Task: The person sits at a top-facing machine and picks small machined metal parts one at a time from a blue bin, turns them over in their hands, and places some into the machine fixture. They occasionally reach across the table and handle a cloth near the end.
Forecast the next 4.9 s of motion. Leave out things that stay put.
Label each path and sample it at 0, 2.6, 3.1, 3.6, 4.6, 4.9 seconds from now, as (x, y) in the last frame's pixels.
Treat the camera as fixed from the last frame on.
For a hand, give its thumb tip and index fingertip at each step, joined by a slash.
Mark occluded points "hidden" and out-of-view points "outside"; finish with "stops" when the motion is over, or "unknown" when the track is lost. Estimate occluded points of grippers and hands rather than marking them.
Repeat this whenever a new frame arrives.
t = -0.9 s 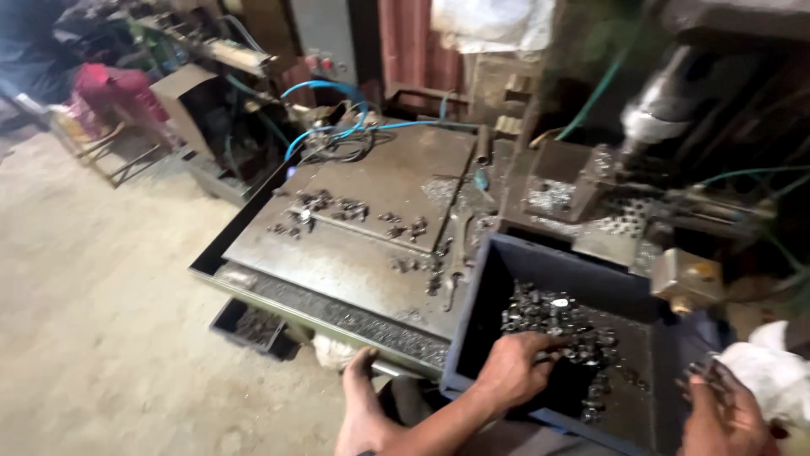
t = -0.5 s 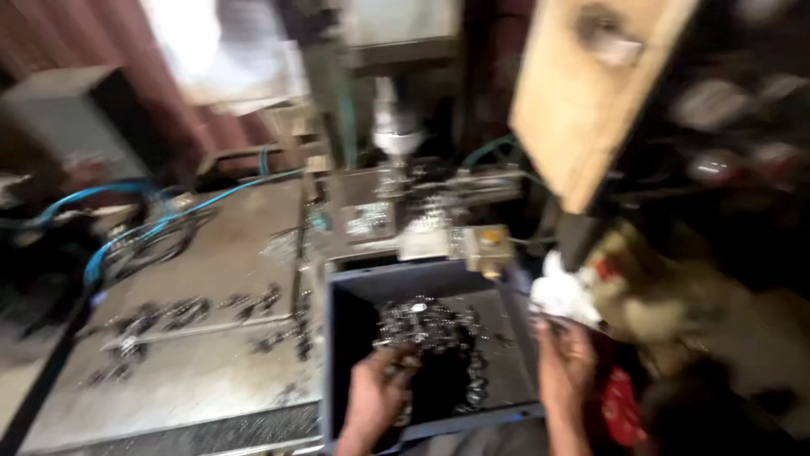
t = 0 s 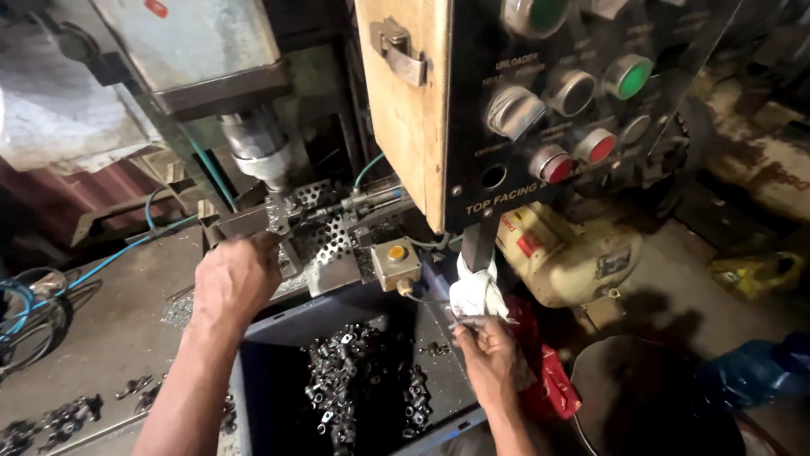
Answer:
thin metal rod: (278, 232) hidden hidden (175, 396) (227, 349) (206, 375)
small machined metal part: (461, 323) hidden hidden (302, 207) stops
handful of dark metal parts: (140, 391) (140, 391) (140, 391) (140, 391) (233, 370) (215, 390)
left hand: (267, 250)/(276, 242) (304, 343)/(298, 319) (287, 348)/(281, 323) (188, 393)/(182, 379) (239, 371)/(232, 355) (201, 400)/(199, 391)

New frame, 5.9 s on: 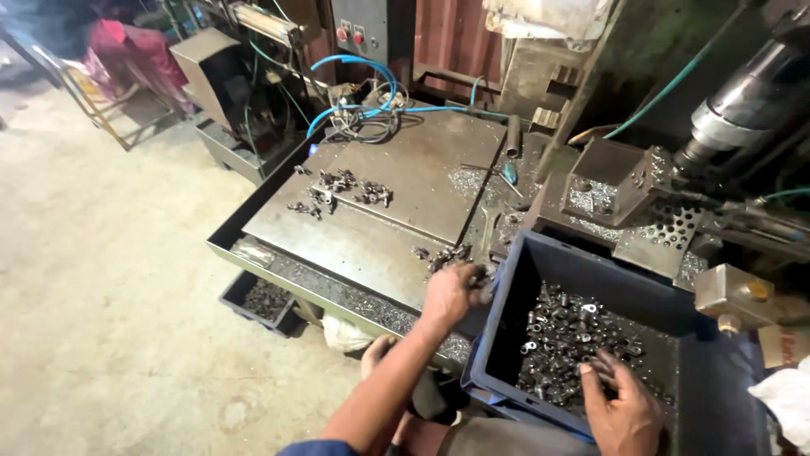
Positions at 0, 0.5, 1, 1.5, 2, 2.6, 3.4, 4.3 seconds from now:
thin metal rod: (549, 302) (614, 347) (604, 329) (638, 258) (669, 194) (567, 293) (569, 281) (567, 280)
small machined metal part: (478, 277) (611, 374) (625, 373) (648, 384) (637, 380) (636, 362) (669, 205) (683, 194)
left hand: (483, 293)/(485, 275) (587, 401)/(606, 367) (569, 379)/(589, 340) (593, 264)/(606, 249) (643, 205)/(634, 205) (545, 300)/(548, 290) (552, 288)/(551, 279) (547, 290)/(552, 276)
right hand: (585, 370)/(604, 352) (614, 385)/(610, 363) (637, 376)/(630, 368) (634, 387)/(636, 382) (610, 378)/(609, 377) (629, 372)/(625, 364) (676, 207)/(678, 208) (670, 238)/(676, 223)

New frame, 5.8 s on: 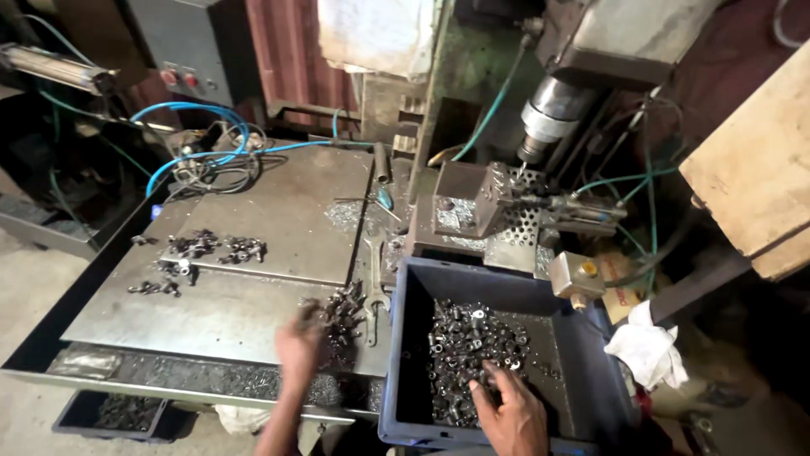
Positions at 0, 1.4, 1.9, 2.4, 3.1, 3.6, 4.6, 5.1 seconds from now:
thin metal rod: hidden (506, 351) (493, 340) (506, 277) (521, 200) (526, 198) (473, 262) (450, 290)
small machined metal part: (310, 312) (505, 363) (506, 367) (493, 374) (496, 383) (497, 384) (506, 351) (519, 218)
left hand: (320, 316)/(318, 301) (482, 407)/(499, 371) (471, 397)/(484, 360) (456, 339)/(464, 317) (498, 206)/(487, 213) (505, 207)/(492, 211) (432, 310)/(431, 299) (435, 302)/(435, 293)
right hand: (474, 386)/(486, 363) (498, 375)/(493, 356) (498, 378)/(505, 352) (486, 387)/(490, 369) (487, 391)/(485, 385) (489, 393)/(485, 388) (508, 356)/(503, 351) (520, 219)/(521, 219)

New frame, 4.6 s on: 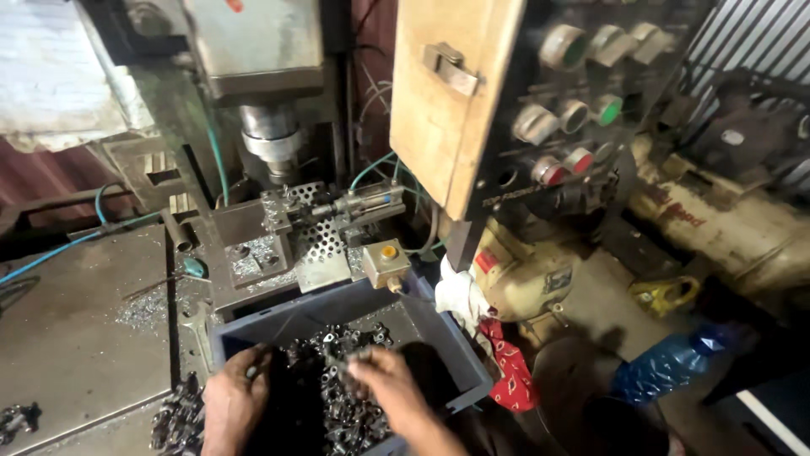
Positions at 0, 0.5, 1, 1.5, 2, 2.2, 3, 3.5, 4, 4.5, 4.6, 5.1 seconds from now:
thin metal rod: (281, 294) (274, 332) (272, 328) (271, 329) (262, 331) (242, 332) (122, 428) (183, 440) (323, 403) (323, 389) (323, 386) (322, 372)
small machined metal part: (343, 364) (316, 227) (304, 220) (300, 214) stops
small machined metal part: hidden hidden hidden hidden hidden hidden (154, 443) (210, 431) (347, 397) (354, 387) (356, 384) (379, 320)
left hand: (266, 362)/(262, 350) (262, 354)/(261, 344) (262, 353)/(260, 342) (262, 356)/(260, 342) (260, 357)/(259, 335) (240, 355)/(237, 340) (150, 444)/(138, 437) (203, 442)/(205, 430) (336, 408)/(341, 396) (343, 402)/(336, 390) (341, 402)/(332, 392) (340, 407)/(335, 393)
right hand: (350, 366)/(346, 363) (318, 228)/(321, 227) (311, 223)/(313, 216) (359, 264)/(365, 242) (357, 348)/(371, 306) (340, 409)/(346, 372) (339, 405)/(346, 372) (343, 409)/(350, 368) (361, 397)/(351, 381) (369, 382)/(357, 373) (372, 374)/(360, 368) (386, 314)/(386, 316)

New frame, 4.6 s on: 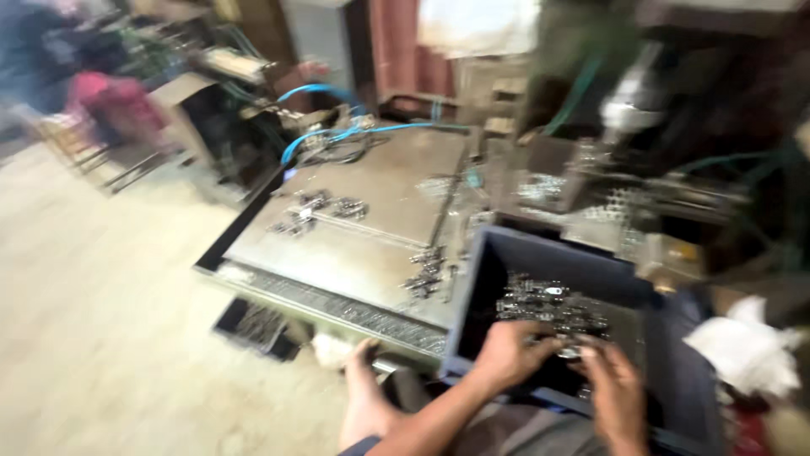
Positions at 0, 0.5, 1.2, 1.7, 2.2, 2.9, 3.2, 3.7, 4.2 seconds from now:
small machined metal part: (572, 345) (620, 315) (607, 334) (581, 334) (580, 340) (597, 306) (601, 220) (613, 184) (616, 168)
left hand: (559, 345)/(551, 334) (553, 348)/(552, 336) (545, 348)/(550, 326) (565, 227)/(575, 219) (591, 195)/(586, 192) (507, 276)/(508, 265) (508, 271)/(508, 262) (510, 269)/(514, 255) (502, 253)/(503, 244)
right hand: (588, 351)/(579, 338) (633, 315)/(631, 317) (605, 337)/(611, 329) (585, 342)/(585, 339) (579, 343)/(579, 342) (607, 311)/(603, 307) (609, 217)/(610, 216) (617, 182)/(615, 183) (668, 257)/(692, 252)

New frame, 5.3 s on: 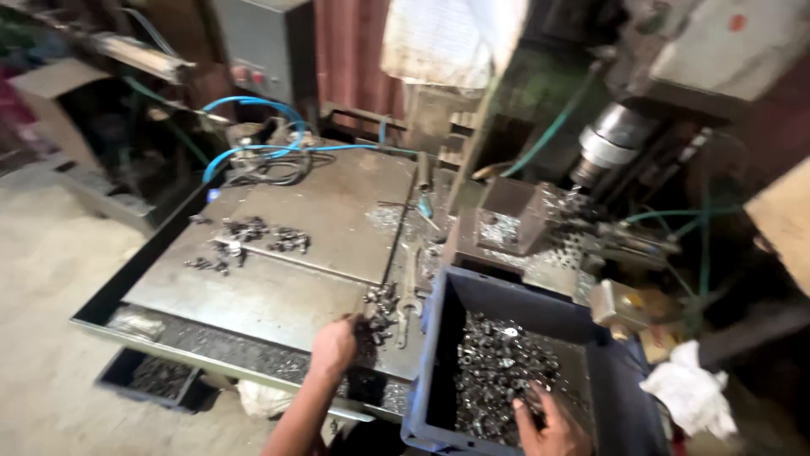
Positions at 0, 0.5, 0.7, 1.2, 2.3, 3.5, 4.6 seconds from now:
thin metal rod: hidden (346, 325) (388, 333) (508, 357) (509, 378) (517, 384) (511, 393)
small machined metal part: hidden (348, 343) (390, 350) (511, 389) (532, 389) (554, 399) (549, 400)
left hand: (350, 323)/(359, 317) (355, 341)/(351, 334) (399, 360)/(391, 344) (501, 420)/(506, 387) (489, 431)/(504, 392) stops
right hand: (518, 404)/(532, 384) (516, 394)/(529, 374) (514, 391)/(528, 370) (516, 382)/(508, 371) (539, 403)/(532, 382) (566, 401)/(563, 390) (559, 402)/(557, 393)

